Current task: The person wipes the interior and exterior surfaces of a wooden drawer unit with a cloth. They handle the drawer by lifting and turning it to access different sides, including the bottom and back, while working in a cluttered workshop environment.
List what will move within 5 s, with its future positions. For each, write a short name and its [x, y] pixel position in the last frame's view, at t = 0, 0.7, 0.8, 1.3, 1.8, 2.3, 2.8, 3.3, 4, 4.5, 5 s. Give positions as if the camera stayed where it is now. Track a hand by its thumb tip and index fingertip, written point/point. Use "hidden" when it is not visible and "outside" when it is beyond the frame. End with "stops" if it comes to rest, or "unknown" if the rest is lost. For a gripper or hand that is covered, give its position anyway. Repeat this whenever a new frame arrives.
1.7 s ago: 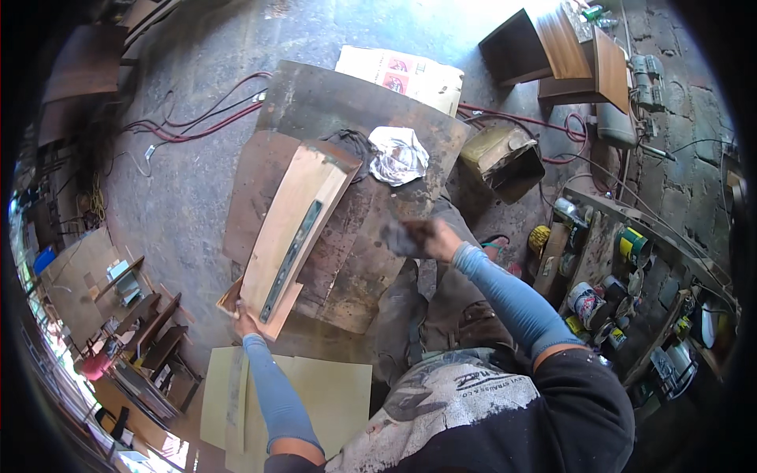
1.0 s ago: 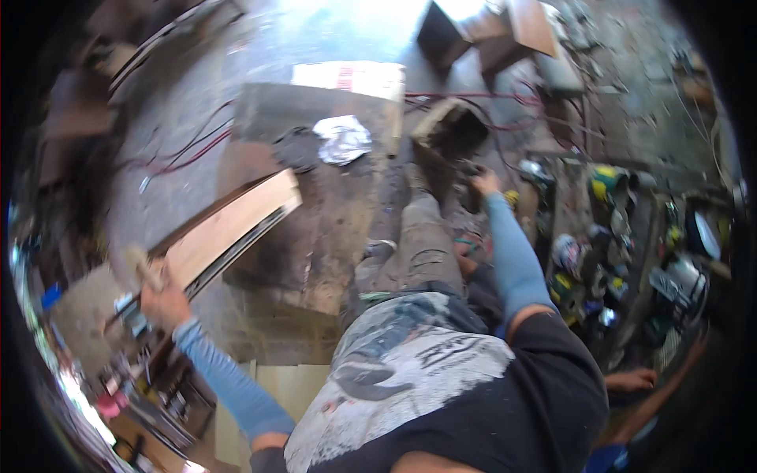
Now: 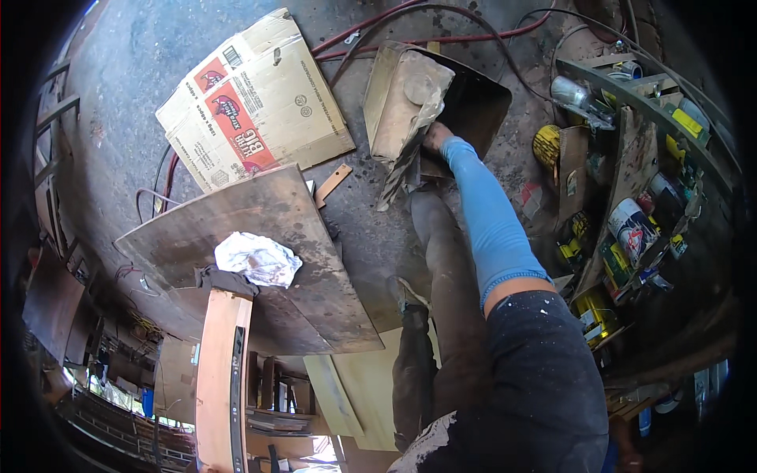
wooden drawer with metal slides: [225, 378] [221, 394] [224, 398] [245, 424] [273, 435] [283, 435] [273, 448] [249, 448] [249, 430] [254, 435] [250, 411]
dark brown stain-soaked rag: [426, 140] [451, 142] [450, 142] [457, 144] [544, 348] outside [247, 467] [254, 421] [249, 396] [238, 383] [274, 345]
left hand: [209, 470]/outside [199, 464]/[187, 467] [203, 464]/[189, 466] [235, 462]/outside [280, 462]/[262, 465] [269, 469]/[245, 468] [257, 467]/[236, 465] [222, 470]/[209, 461] [226, 465]/[215, 458] [232, 472]/[216, 467] [232, 462]/[216, 457]
right hand: [419, 138]/[417, 130] [454, 132]/[455, 122] [457, 132]/[461, 121] [471, 141]/[483, 109] [585, 351]/[564, 342] outside outside/[219, 462] [255, 418]/[244, 423] [246, 398]/[235, 397] [243, 384]/[227, 384] [277, 352]/[258, 340]

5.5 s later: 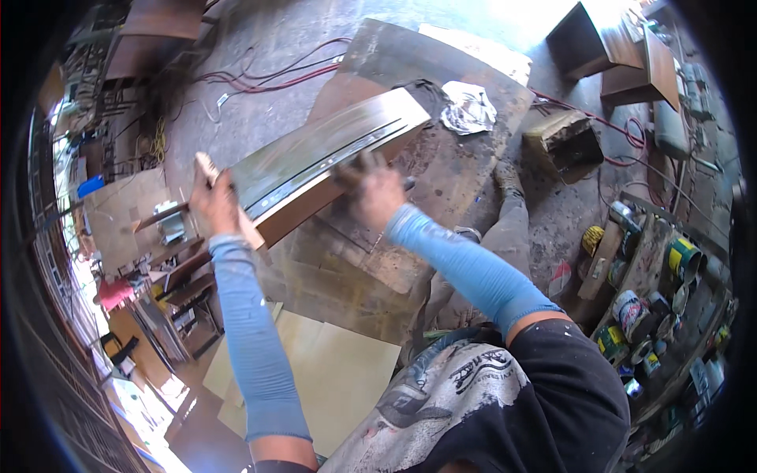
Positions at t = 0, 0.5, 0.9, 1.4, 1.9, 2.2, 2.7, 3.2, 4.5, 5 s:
wooden drawer with metal slides: [317, 168] [324, 170] [319, 167] [319, 166] [333, 148] [351, 139] [345, 162] [325, 174] [327, 184] [318, 169]
dark brown stain-soaked rag: [355, 177] [415, 139] [417, 116] [407, 122] [263, 124] [289, 154] [296, 195] [273, 235] [309, 281] [372, 156]
left hand: [225, 173]/[200, 161] [223, 176]/[198, 159] [215, 180]/[196, 163] [225, 172]/[208, 158] [186, 158]/[232, 119] [186, 150]/[240, 105] [189, 197]/[207, 176] [181, 210]/[199, 191] [222, 224]/[230, 212] [202, 157]/[215, 147]
right hand: [353, 194]/[339, 172] [418, 150]/[405, 132] [414, 117]/[410, 110] [412, 127]/[399, 123] [253, 119]/[255, 100] [285, 160]/[275, 141] [303, 179]/[297, 169] [291, 243]/[275, 218] [319, 292]/[295, 279] [373, 156]/[373, 137]

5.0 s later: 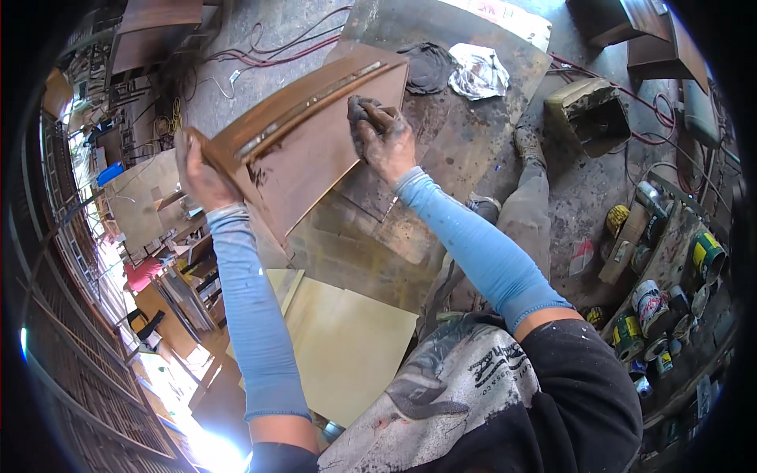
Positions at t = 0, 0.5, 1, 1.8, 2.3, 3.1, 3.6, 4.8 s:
wooden drawer with metal slides: [310, 140] [294, 129] [288, 131] [302, 133] [299, 148] [288, 136] [284, 128] [280, 119]
dark brown stain-soaked rag: [365, 123] [263, 168] [338, 237] [244, 174] [254, 178] [292, 182] [331, 75] [376, 82]
left hand: [191, 140]/[205, 129] [178, 115]/[199, 116] [176, 107]/[194, 108] [212, 154]/[183, 142] [202, 162]/[186, 159] [174, 154]/[184, 151] [199, 130]/[188, 124] [181, 126]/[174, 114]
right hand: [367, 123]/[367, 103] [256, 174]/[245, 152] [337, 232]/[319, 214] [246, 175]/[247, 170] [258, 188]/[255, 167] [305, 182]/[287, 164] [315, 97]/[315, 79] [374, 80]/[371, 71]

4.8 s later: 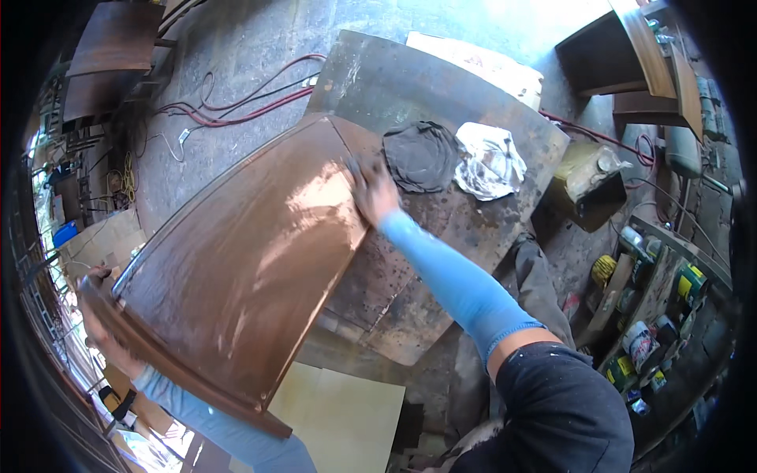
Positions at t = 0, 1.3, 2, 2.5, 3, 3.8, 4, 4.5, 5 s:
wooden drawer with metal slides: [242, 266] [235, 286] [250, 273] [255, 267] [236, 270] [238, 269] [236, 263] [235, 264] [240, 274]
dark brown stain-soaked rag: [360, 177] [302, 153] [241, 187] [172, 268] [316, 208] [376, 194] [308, 302] [292, 340] [350, 279]
left hand: [109, 298]/[94, 271] [106, 318]/[91, 287] [101, 287]/[91, 267] [84, 246]/[83, 230] [89, 272]/[83, 253] [83, 273]/[89, 262] [81, 268]/[89, 258] [78, 252]/[93, 241] [84, 243]/[85, 234]
right hand: [358, 175]/[353, 161] [295, 144]/[304, 132] [237, 211]/[222, 175] [183, 288]/[140, 269] [314, 232]/[320, 212] [371, 188]/[372, 173] [322, 294]/[306, 276] [308, 350]/[282, 330] [337, 289]/[327, 266]

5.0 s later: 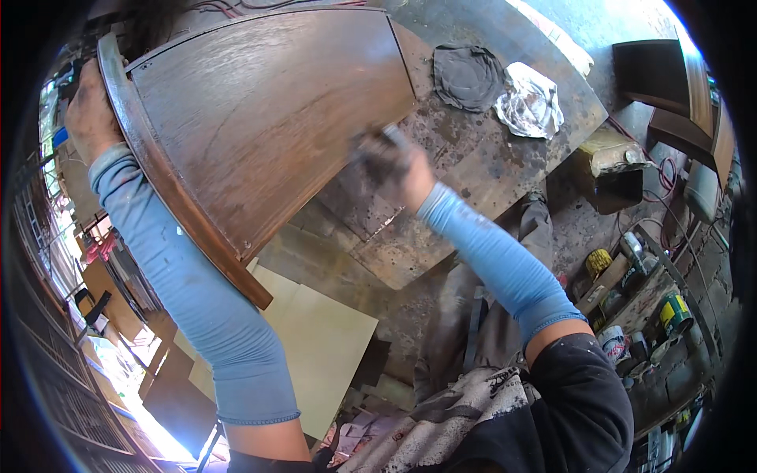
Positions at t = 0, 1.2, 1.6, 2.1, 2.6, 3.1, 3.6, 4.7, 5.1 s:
wooden drawer with metal slides: [260, 130] [337, 157] [299, 176] [264, 207] [327, 195] [317, 204] [334, 213] [368, 181] [353, 203]
dark brown stain-soaked rag: [378, 157] [351, 306] [359, 324] [401, 233] [305, 227] [270, 340] [414, 173] [484, 189] [423, 377]
left hand: [103, 69]/[105, 67] [170, 178]/[152, 166] [145, 207]/[125, 202] [135, 213]/[147, 224] [168, 243]/[164, 204] [167, 267]/[167, 231] [174, 213]/[164, 182] [240, 226]/[212, 218] [237, 229]/[209, 220]
right hand: [362, 165]/[357, 139] [328, 296]/[314, 276] [348, 350]/[336, 310] [370, 250]/[392, 210] [276, 196]/[270, 177] [272, 339]/[255, 316] [415, 186]/[416, 161] [528, 134]/[475, 140] [429, 378]/[414, 372]

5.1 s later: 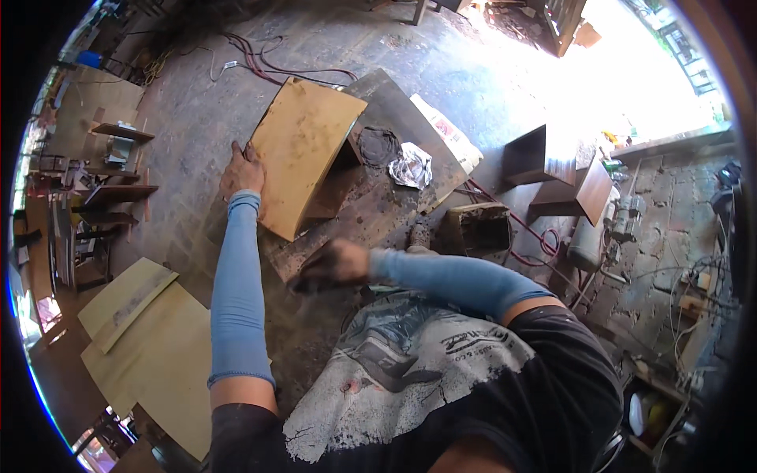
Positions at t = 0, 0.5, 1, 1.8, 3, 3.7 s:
wooden drawer with metal slides: [305, 160] [303, 155] [316, 157] [312, 200] [338, 217] [326, 210]
dark brown stain-soaked rag: [315, 272] [492, 241] [465, 271] [500, 287] hidden hidden
dark grey cloth: [377, 145] [377, 145] [377, 145] [377, 145] [379, 141] [347, 128]
left hand: [253, 145]/[235, 141] [234, 126]/[231, 121] [274, 171]/[255, 135] [235, 202]/[228, 202] [250, 222]/[257, 230] [257, 211]/[268, 224]
right hand: [319, 271]/[309, 268] [485, 231]/[490, 230] [474, 262]/[478, 263] [498, 282]/[500, 284] [393, 140]/[385, 132] [364, 125]/[365, 122]

